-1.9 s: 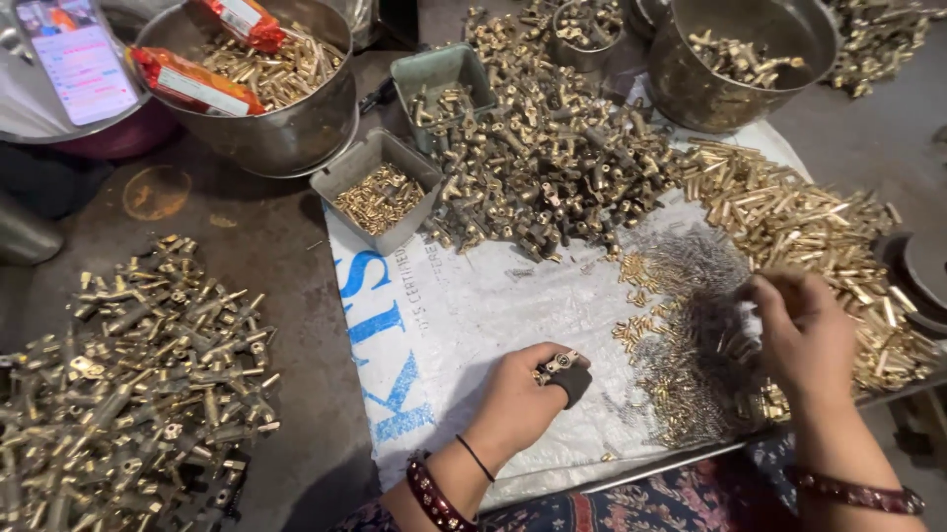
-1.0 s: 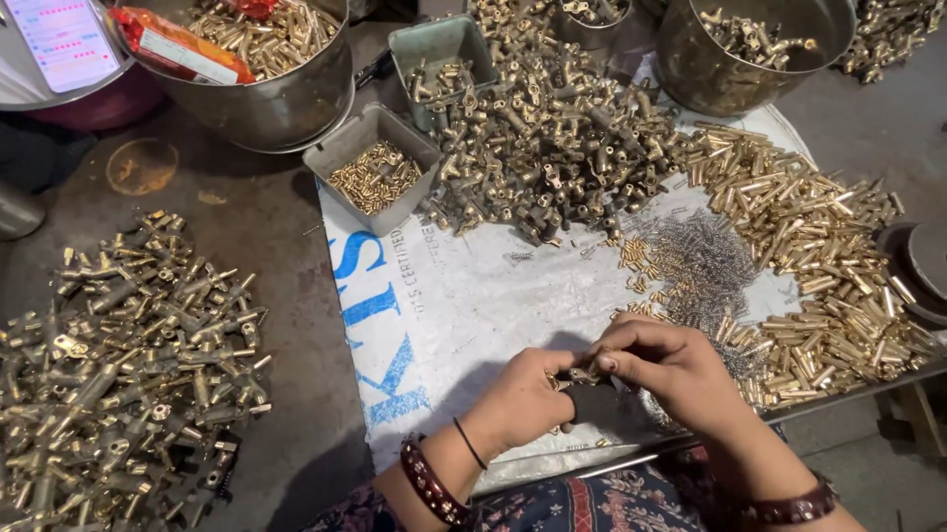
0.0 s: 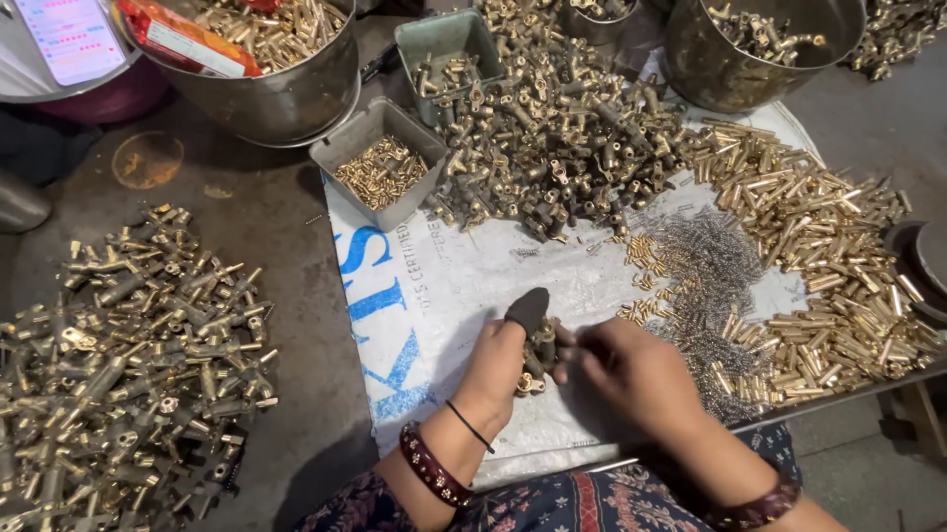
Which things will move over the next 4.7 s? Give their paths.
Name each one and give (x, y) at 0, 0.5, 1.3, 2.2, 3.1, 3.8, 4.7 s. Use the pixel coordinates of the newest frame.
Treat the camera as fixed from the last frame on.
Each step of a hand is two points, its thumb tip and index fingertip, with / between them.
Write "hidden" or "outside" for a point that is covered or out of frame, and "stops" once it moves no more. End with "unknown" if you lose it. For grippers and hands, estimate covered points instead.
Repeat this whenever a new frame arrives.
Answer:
heap of dark brass valve bodies: (555, 140) (555, 140) (555, 140) (555, 140) (555, 141) (556, 238) (536, 234)
handful of brass valve bodies: (536, 362) (544, 372) (552, 380) (236, 319) hidden hidden hidden
left hand: (536, 310)/(561, 336) (548, 327)/(570, 343) (571, 332)/(587, 359) (261, 332)/(245, 289) (537, 163)/(535, 108) (483, 241)/(461, 202) (453, 213)/(424, 192)
right hand: (582, 364)/(582, 341) (578, 360)/(583, 338) (585, 369)/(591, 354) (542, 464)/(529, 463) (588, 104)/(589, 101) (589, 103)/(587, 87) (577, 74)/(580, 54)

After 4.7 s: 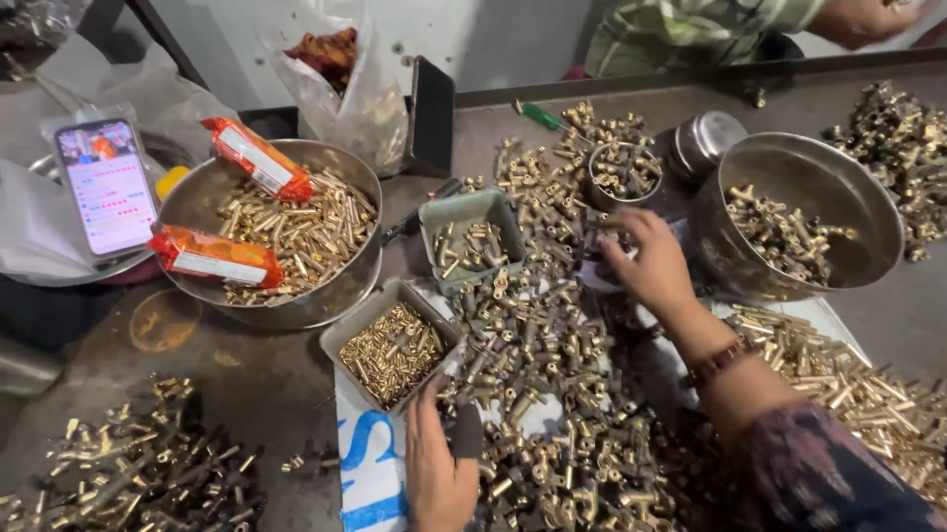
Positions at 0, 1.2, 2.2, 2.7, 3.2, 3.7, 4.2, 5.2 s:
heap of dark brass valve bodies: (555, 429) (560, 439) (555, 437) (547, 446) (554, 447) (556, 439) (549, 458) (556, 474)
left hand: (464, 409)/(435, 377) (462, 402)/(454, 361) (463, 392)/(455, 352) (447, 382)/(459, 349) (454, 385)/(464, 347) (455, 384)/(462, 343) (454, 384)/(455, 346) (443, 380)/(458, 354)
right hand: (604, 248)/(607, 226) (553, 251)/(552, 226) (530, 255)/(533, 250) (529, 368)/(517, 371) (541, 247)/(530, 233) (559, 254)/(563, 242) (469, 333)/(475, 318) (514, 384)/(488, 380)

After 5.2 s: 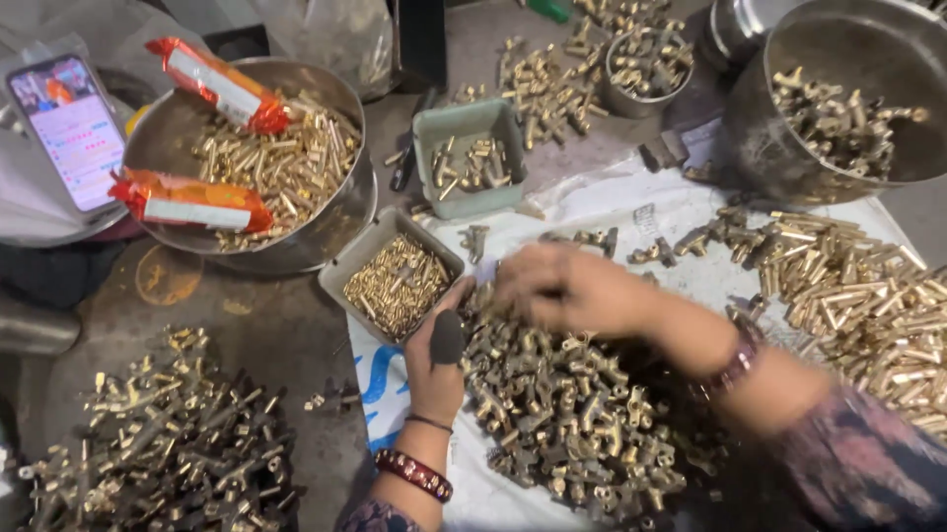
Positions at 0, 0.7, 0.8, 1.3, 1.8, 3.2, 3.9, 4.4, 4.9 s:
heap of dark brass valve bodies: (577, 399) (603, 385) (601, 377) (601, 377) (601, 377) (590, 424) (635, 470) stops
handful of brass valve bodies: hidden hidden hidden hidden hidden hidden (427, 418) (410, 472) outside
left hand: (451, 313)/(466, 283) (454, 316)/(469, 286) (456, 317)/(469, 287) (460, 313)/(470, 283) (462, 313)/(472, 282) (461, 324)/(463, 294) (425, 460)/(420, 410) (432, 473)/(427, 449) outside
right hand: (527, 313)/(499, 309) (682, 265)/(668, 231) (710, 196)/(711, 162) (655, 195)/(657, 173) (643, 168)/(629, 140) (671, 377)/(644, 340) (863, 517)/(843, 480) outside outside

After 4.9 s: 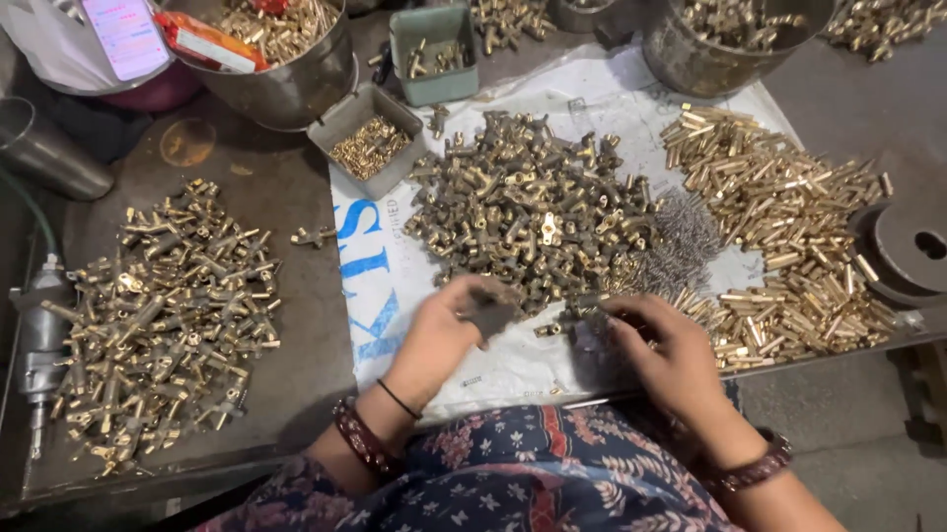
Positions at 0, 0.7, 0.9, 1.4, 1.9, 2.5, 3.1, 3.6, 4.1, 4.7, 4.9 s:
handful of brass valve bodies: (488, 303) (583, 315) (577, 293) (616, 331) (610, 330) (603, 330) (580, 324) (581, 314) (529, 300) (534, 300) (547, 312)
small brass rod: hidden hidden hidden hidden hidden (709, 238) (596, 313) (589, 302) hidden hidden hidden
left hand: (502, 315)/(506, 292) (590, 342)/(598, 309) (598, 322)/(592, 287) (593, 353)/(620, 321) (605, 279)/(628, 267) (606, 349)/(609, 318) (573, 345)/(587, 310) (592, 330)/(597, 332) (525, 262)/(550, 300) (529, 270)/(551, 301) (536, 290)/(561, 309)
right hand: (618, 332)/(614, 308) (621, 328)/(623, 314) (728, 238)/(735, 219) (751, 256)/(761, 240) (760, 249)/(769, 234) (741, 223)/(726, 225) (616, 311)/(608, 295) (606, 305)/(596, 290) (592, 345)/(591, 337) (586, 345)/(584, 331) (585, 309)/(583, 294)

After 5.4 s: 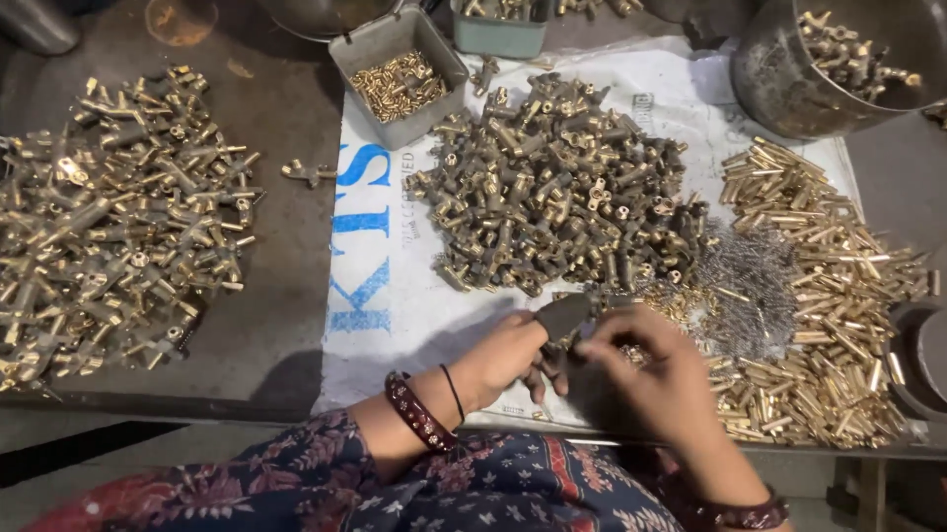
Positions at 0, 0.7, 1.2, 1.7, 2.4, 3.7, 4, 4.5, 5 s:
handful of brass valve bodies: (556, 355) (457, 298) (453, 299) (493, 328) (510, 365) (532, 386) (527, 395) (520, 391) (523, 388)
small brass rod: hidden hidden hidden hidden hidden (570, 366) (547, 381) hidden hidden
small brass rod: hidden hidden hidden hidden hidden hidden hidden (569, 367) (542, 375)
left hand: (563, 314)/(577, 348) (491, 314)/(493, 287) (456, 314)/(470, 291) (483, 333)/(500, 305) (532, 394)/(552, 336) (537, 411)/(553, 400) (521, 423)/(545, 406) (515, 414)/(540, 390) (527, 410)/(541, 392)
right hand: (597, 350)/(604, 337) (514, 378)/(509, 361) (536, 377)/(537, 351) (593, 379)/(589, 356) (587, 373)/(581, 350) (589, 379)/(580, 351) (560, 383)/(557, 364) (578, 375)/(568, 352) (557, 371)/(547, 354)

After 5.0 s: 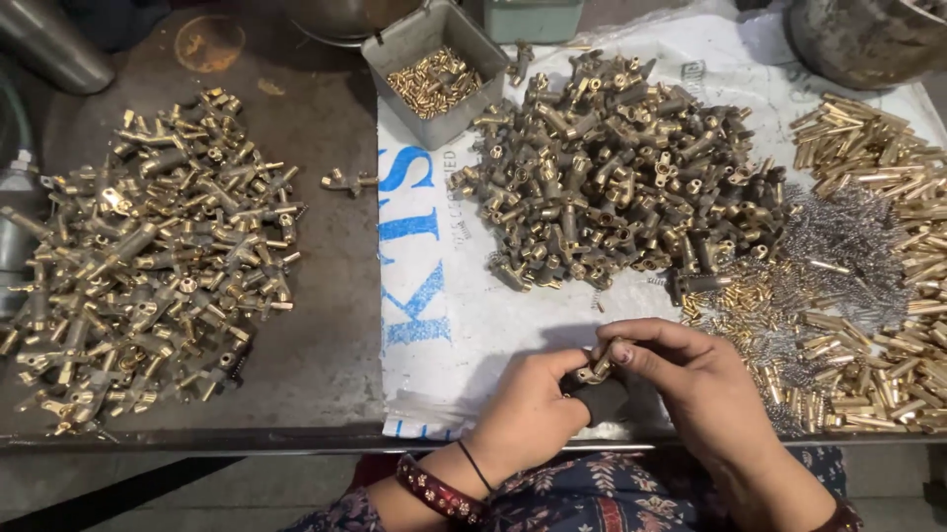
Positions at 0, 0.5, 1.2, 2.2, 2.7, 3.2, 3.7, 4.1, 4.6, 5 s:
handful of brass valve bodies: (587, 375) (618, 369) (576, 310) (580, 328) (592, 347) (593, 320) (606, 326) (611, 317) (617, 332) (615, 338)
small brass rod: hidden hidden hidden hidden hidden hidden hidden hidden (826, 293) (640, 331)
left hand: (596, 399)/(609, 377) (636, 329)/(652, 341) (582, 254)/(602, 294) (585, 287)/(601, 306) (621, 313)/(631, 331) (626, 299)/(643, 293) (617, 350)/(638, 314) (622, 342)/(640, 321) (615, 358)/(640, 338) (610, 360)/(634, 333)
right hand: (623, 353)/(608, 336) (654, 353)/(661, 292) (612, 324)/(611, 304) (602, 326)/(614, 306) (723, 296)/(735, 281) (679, 291)/(682, 271) (654, 327)/(655, 310) (766, 289)/(772, 274) (837, 309)/(844, 293) (666, 326)/(655, 312)

